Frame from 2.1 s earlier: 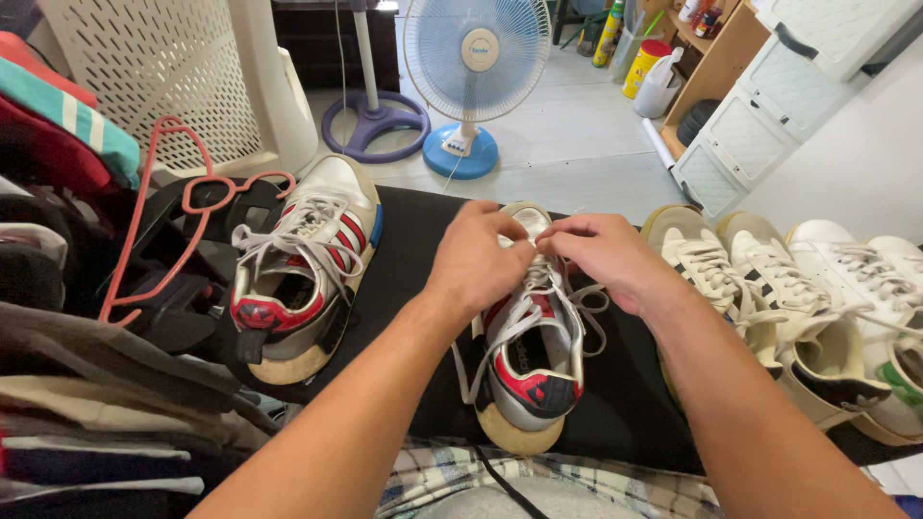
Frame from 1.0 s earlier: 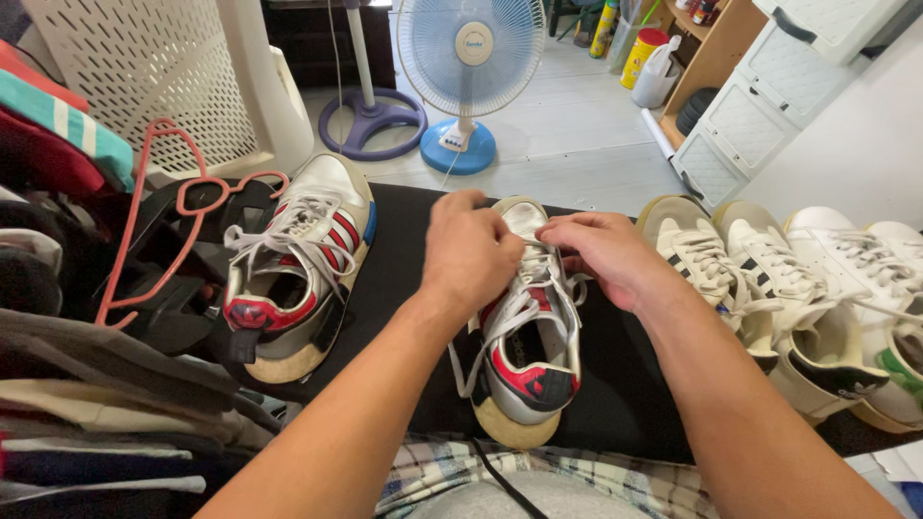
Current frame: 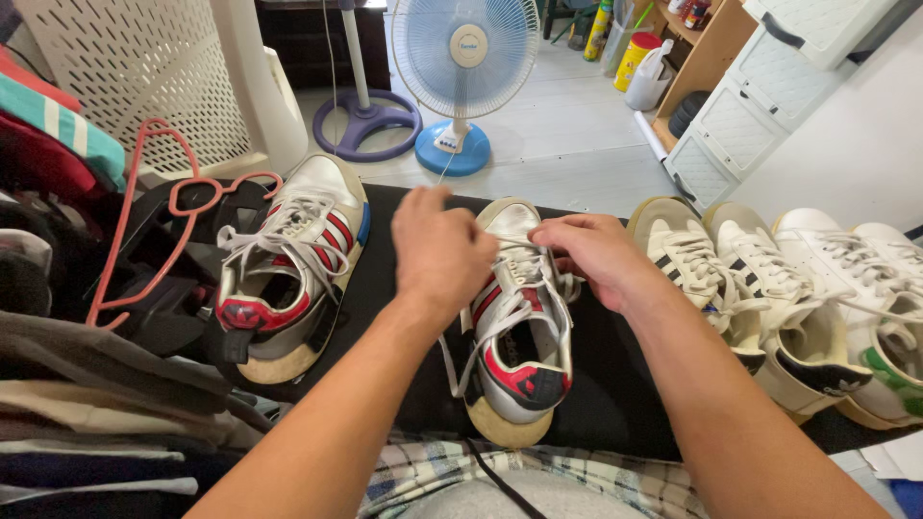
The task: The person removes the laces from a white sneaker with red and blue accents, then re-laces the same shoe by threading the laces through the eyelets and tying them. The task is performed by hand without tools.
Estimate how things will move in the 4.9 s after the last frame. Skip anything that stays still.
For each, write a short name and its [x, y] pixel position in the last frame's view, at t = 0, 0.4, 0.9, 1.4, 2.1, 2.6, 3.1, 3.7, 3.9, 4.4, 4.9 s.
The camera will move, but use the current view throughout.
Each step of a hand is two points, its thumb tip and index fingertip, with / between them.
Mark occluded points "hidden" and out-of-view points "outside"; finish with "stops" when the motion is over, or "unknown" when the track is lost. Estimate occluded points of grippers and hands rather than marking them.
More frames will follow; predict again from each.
left hand: [485, 236]/[475, 234] [480, 233]/[471, 228] [489, 237]/[473, 233] [517, 246]/[512, 237] [440, 259]/[432, 259] [526, 248]/[517, 249] [446, 245]/[433, 230] [510, 240]/[488, 234] [437, 244]/[425, 247] [494, 262]/[487, 245] [483, 264]/[489, 246]
right hand: [540, 235]/[532, 237] [541, 234]/[532, 234] [547, 233]/[535, 233] [546, 233]/[536, 235] [545, 234]/[536, 233] [544, 237]/[531, 237] [540, 234]/[533, 234] [539, 237]/[528, 238] [537, 233]/[529, 234] [544, 232]/[536, 226] [521, 267]/[516, 258]

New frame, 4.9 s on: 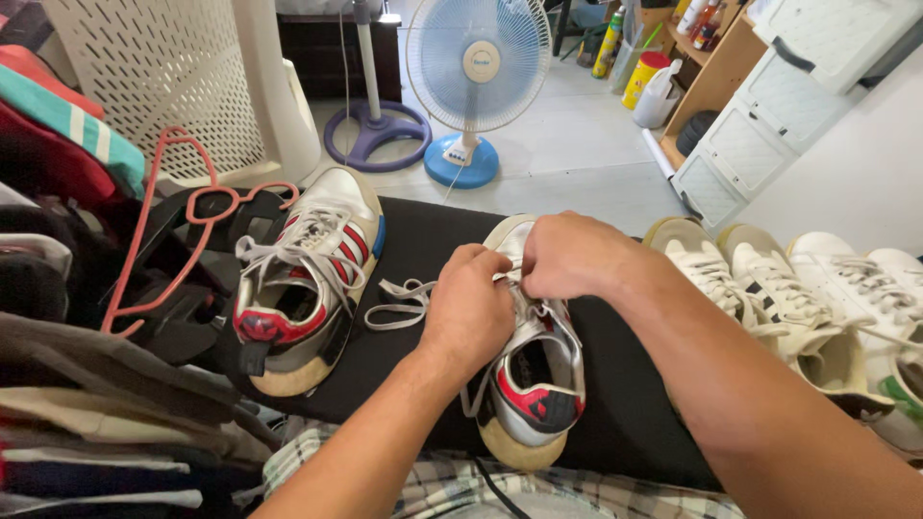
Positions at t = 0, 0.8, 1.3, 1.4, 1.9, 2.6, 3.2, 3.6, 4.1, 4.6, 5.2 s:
white sneaker with red stripes: [531, 340] [524, 342] [534, 336] [535, 336] [536, 345] [540, 315] [545, 318] [544, 315] [543, 320] stops
white shoelace: [525, 291] [517, 287] [547, 277] [547, 278] [431, 290] [559, 257] [429, 278] [576, 269] [588, 269] [578, 295] [544, 282]
left hand: [500, 284]/[506, 266] [491, 278]/[496, 261] [530, 271]/[527, 266] [533, 262]/[528, 258] [571, 236]/[565, 237] [533, 261]/[535, 246] [562, 237]/[569, 231] [557, 242]/[566, 217] [556, 269]/[549, 263] [566, 240]/[563, 237] [521, 259]/[513, 248]
right hand: [537, 289]/[531, 278] [522, 265]/[533, 270] [574, 253]/[561, 257] [568, 257]/[558, 264] [543, 278]/[549, 271] [608, 208]/[586, 228] [556, 271]/[545, 249] [562, 251]/[557, 254] [668, 228]/[654, 248] [632, 267]/[612, 250] [552, 265]/[552, 261]

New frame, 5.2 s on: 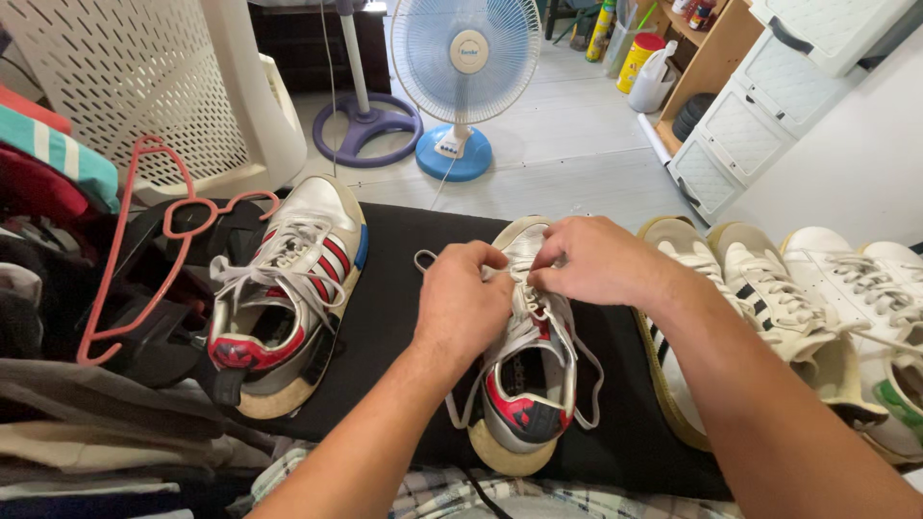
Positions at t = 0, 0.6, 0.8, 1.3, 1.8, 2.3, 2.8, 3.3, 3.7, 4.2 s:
left hand: [505, 276]/[497, 262] [543, 325]/[518, 263] [536, 332]/[510, 248] [499, 311]/[477, 240] [491, 311]/[458, 235] [495, 314]/[469, 240] [494, 314]/[466, 241] stops
right hand: [539, 280]/[539, 274] [538, 292]/[538, 286] [540, 297]/[540, 291] [532, 282]/[535, 278] [529, 286]/[526, 277] [553, 261]/[543, 255] [569, 283]/[577, 270] [544, 277]/[547, 270] [610, 324]/[627, 328] [532, 292]/[532, 283]

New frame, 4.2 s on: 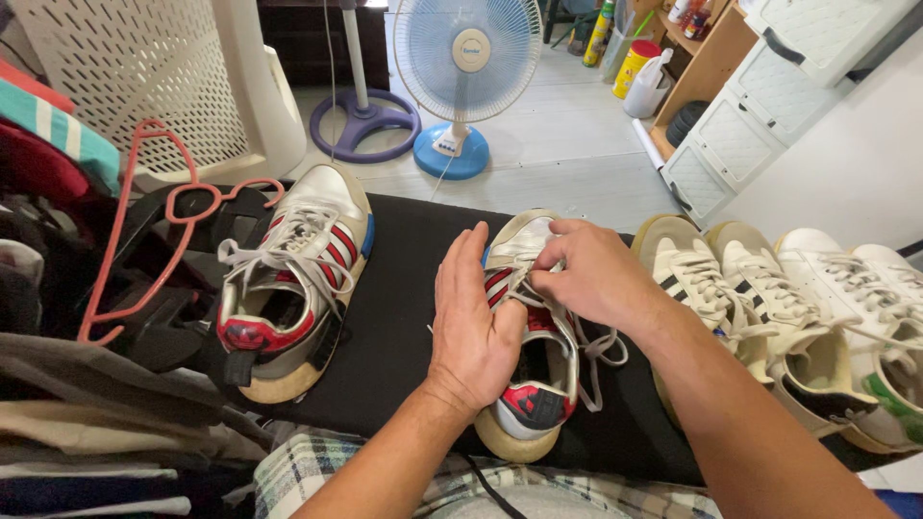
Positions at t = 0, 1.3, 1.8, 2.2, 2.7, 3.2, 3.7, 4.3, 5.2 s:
white shoelace: [528, 284] [539, 278] [542, 281] [541, 284] [551, 286] [548, 269] [563, 284] stops
left hand: [512, 297]/[474, 226] [512, 299]/[478, 227] [514, 301]/[488, 226] [514, 300]/[498, 232] [544, 271]/[539, 267] [541, 272]/[531, 252] [561, 260]/[550, 270] [543, 274]/[538, 269] [539, 261]/[532, 261]
right hand: [540, 279]/[540, 270] [558, 262]/[559, 258] [576, 266]/[576, 278] [610, 274]/[610, 239] [554, 293]/[549, 278] [556, 283]/[563, 265] [586, 275]/[559, 267] [568, 282]/[562, 273] [575, 282]/[568, 275]

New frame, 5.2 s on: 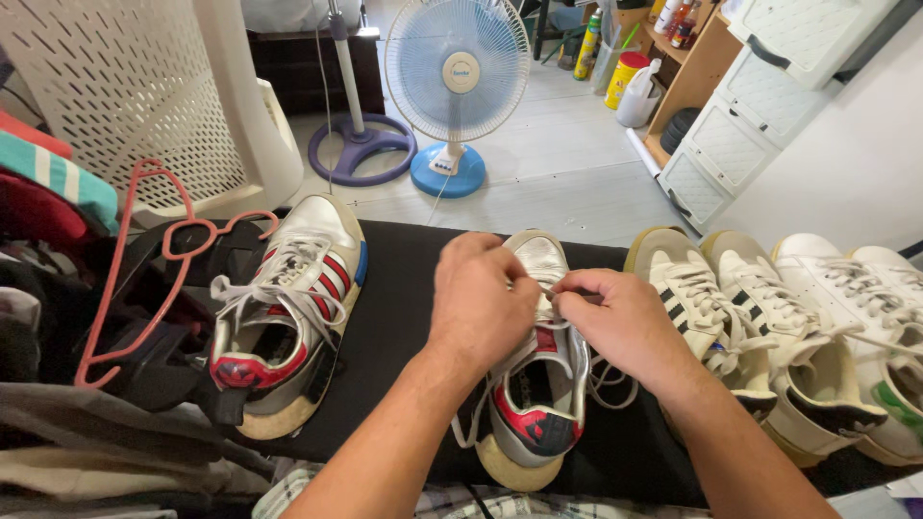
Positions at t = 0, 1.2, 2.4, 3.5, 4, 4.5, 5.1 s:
white shoelace: [545, 306] [526, 300] [522, 316] [554, 317] [526, 307] [564, 318] [520, 311]
left hand: [525, 281]/[519, 281] [464, 277]/[451, 280] [465, 273]/[452, 268] [544, 298]/[534, 288] [449, 278]/[441, 287] [559, 307]/[553, 299] [430, 302]/[416, 291]

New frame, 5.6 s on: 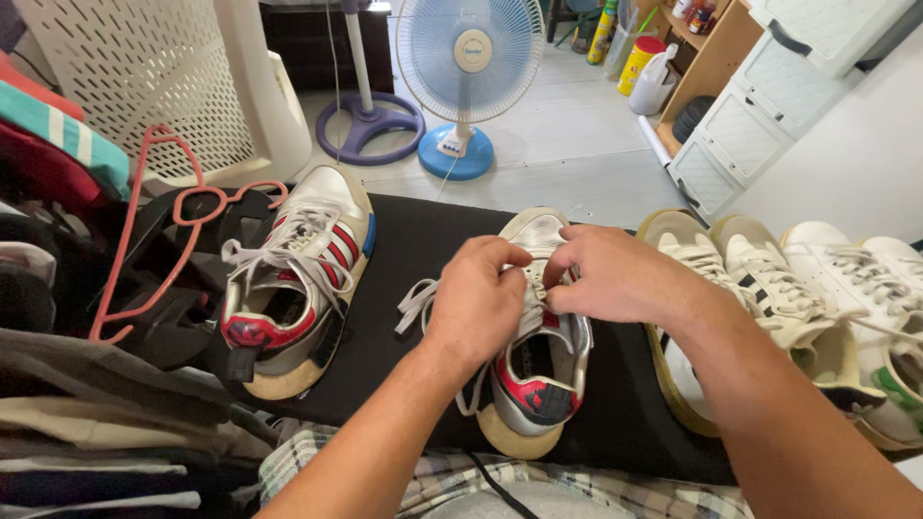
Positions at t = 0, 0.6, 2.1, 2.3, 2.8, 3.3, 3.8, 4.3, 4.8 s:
white sneaker with red stripes: [538, 332] [535, 332] [541, 339] [541, 338] [542, 376] [539, 348] [540, 363] [541, 354] [542, 355]
white shoelace: [534, 288] [557, 282] [593, 275] [596, 274] [455, 306] [609, 277] [592, 311] [600, 284] [592, 297]
left hand: [514, 270]/[524, 258] [534, 279]/[524, 264] [558, 280]/[558, 267] [553, 278]/[558, 276] [618, 252]/[619, 240] [562, 281]/[561, 278] [599, 250]/[594, 243] [582, 270]/[577, 250] [583, 253]/[578, 246]
right hand: [559, 305]/[547, 288] [621, 249]/[615, 247] [639, 228]/[626, 240] [654, 222]/[641, 231] [574, 288]/[576, 274] [653, 216]/[645, 220] [609, 293]/[586, 243] [617, 247]/[605, 249] [598, 281]/[588, 259]

